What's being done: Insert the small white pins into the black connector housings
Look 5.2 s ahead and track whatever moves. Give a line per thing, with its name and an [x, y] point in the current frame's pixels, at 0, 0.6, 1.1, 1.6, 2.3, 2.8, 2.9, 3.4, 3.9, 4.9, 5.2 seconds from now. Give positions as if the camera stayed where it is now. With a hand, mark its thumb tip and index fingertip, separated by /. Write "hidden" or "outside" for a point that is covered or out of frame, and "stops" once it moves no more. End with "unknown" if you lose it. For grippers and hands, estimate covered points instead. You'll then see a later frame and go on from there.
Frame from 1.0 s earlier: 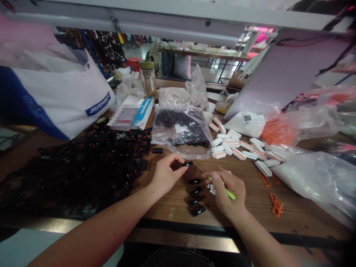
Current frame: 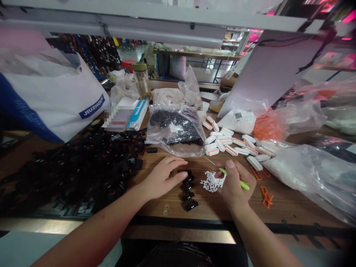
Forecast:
green-handled awl: [235, 179] [239, 181] [235, 181] [235, 182] [242, 183] [243, 182] [242, 182] [238, 180] [237, 179] [261, 186] [256, 191]
black connector housing: hidden hidden hidden hidden hidden hidden hidden [187, 166] [187, 176] stops
left hand: [187, 179]/[191, 166] [194, 215]/[201, 174] [195, 200]/[196, 186] [154, 169]/[158, 166] [175, 158]/[180, 157] [186, 143]/[185, 141] [184, 146]/[186, 141] [187, 170]/[191, 160] [187, 181]/[194, 175] [188, 181]/[190, 178] [188, 180]/[194, 174]
right hand: [227, 161]/[216, 166] [229, 161]/[215, 167] [228, 161]/[219, 166] [227, 162]/[216, 164] [229, 163]/[219, 166] [230, 162]/[219, 167] [229, 162]/[218, 167] [227, 161]/[215, 165] [228, 160]/[216, 165] [245, 175]/[243, 176] [240, 189]/[235, 179]

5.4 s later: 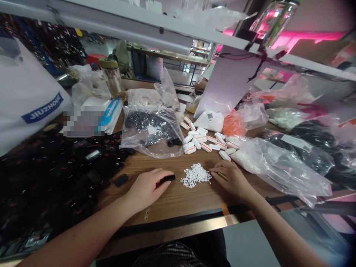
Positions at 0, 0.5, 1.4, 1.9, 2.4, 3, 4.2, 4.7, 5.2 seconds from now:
right hand: [213, 173]/[209, 172] [212, 171]/[214, 176] [215, 170]/[216, 176] [214, 169]/[219, 177] [211, 167]/[210, 170] [176, 178]/[175, 182] [174, 181]/[171, 184] [174, 183]/[169, 183] [202, 163]/[201, 166]

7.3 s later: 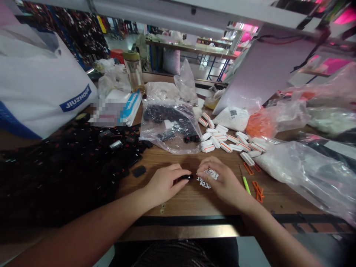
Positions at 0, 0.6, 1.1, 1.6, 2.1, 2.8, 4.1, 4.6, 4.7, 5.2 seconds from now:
black connector housing: [186, 177] [183, 178] [183, 176] [185, 178] [185, 189] stops
black connector housing: hidden [187, 140] [187, 140] [187, 140] [187, 145] [186, 151] [185, 171] stops
left hand: [187, 180]/[193, 177] [187, 181]/[190, 181] [186, 180]/[189, 181] [187, 182]/[190, 181] [188, 191]/[193, 189] [179, 170]/[186, 163] [184, 174]/[186, 171] stops
right hand: [201, 171]/[201, 175] [191, 176]/[191, 181] [192, 179]/[186, 177] [194, 176]/[187, 176] [183, 140]/[187, 141] [185, 157]/[180, 148] [195, 171]/[195, 175] [191, 169]/[192, 173] stops

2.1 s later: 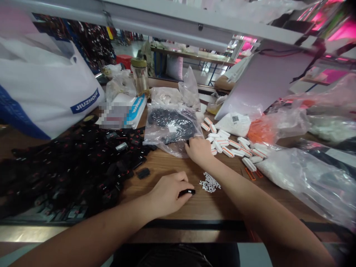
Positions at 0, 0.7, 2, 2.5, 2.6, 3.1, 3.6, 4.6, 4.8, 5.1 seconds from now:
black connector housing: [190, 149] [190, 155] [188, 174] stops
left hand: [191, 195]/[195, 192] [182, 173]/[189, 167] [188, 177]/[189, 174] stops
right hand: [186, 143]/[190, 145] [188, 160]/[183, 152] [198, 175]/[198, 178] [195, 173]/[195, 177] [195, 173]/[195, 177] [195, 174]/[194, 177] [195, 176]/[190, 177] [215, 164]/[215, 168] [215, 161]/[218, 167] [215, 163]/[211, 164]

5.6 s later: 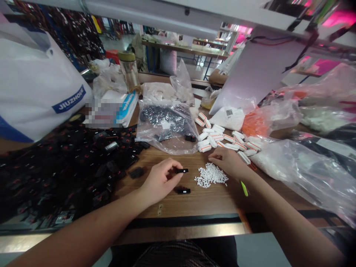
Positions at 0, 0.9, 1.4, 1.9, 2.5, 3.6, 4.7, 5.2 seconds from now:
black connector housing: [181, 171] [178, 171] [178, 170] [182, 179] stops
black connector housing: [190, 138] [190, 138] [190, 138] [187, 136] [178, 160] [175, 162] [176, 166] [175, 165]
left hand: [180, 174]/[181, 171] [181, 174]/[181, 171] [182, 174]/[182, 172] [180, 182]/[182, 178] [178, 164]/[177, 160] [179, 166]/[180, 159] [181, 170]/[183, 162] [180, 170]/[183, 161]
right hand: [210, 158]/[210, 161] [186, 171]/[183, 174] [189, 169]/[182, 167] [188, 144]/[186, 141] [182, 167]/[170, 150] [220, 167]/[219, 170] [185, 167]/[182, 170] [186, 169]/[178, 166]

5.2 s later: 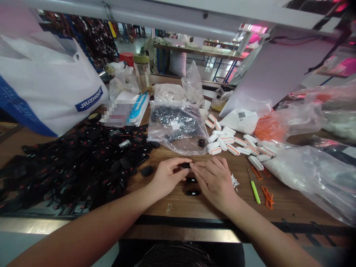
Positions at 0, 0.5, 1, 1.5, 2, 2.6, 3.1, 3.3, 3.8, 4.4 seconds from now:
left hand: [190, 171]/[193, 162] [190, 172]/[193, 164] [192, 172]/[193, 165] [192, 173]/[195, 166] [192, 173]/[196, 168] [192, 173]/[195, 167] [192, 174]/[198, 169] [193, 175]/[198, 171] [191, 174]/[195, 165] [191, 172]/[190, 168]
right hand: [196, 170]/[189, 167] [195, 172]/[189, 172] [229, 168]/[226, 170] [223, 164]/[223, 168] [197, 169]/[197, 173] [197, 170]/[197, 174] [197, 172]/[197, 176] [197, 172]/[197, 176] [197, 175]/[190, 173] [197, 170]/[194, 167]

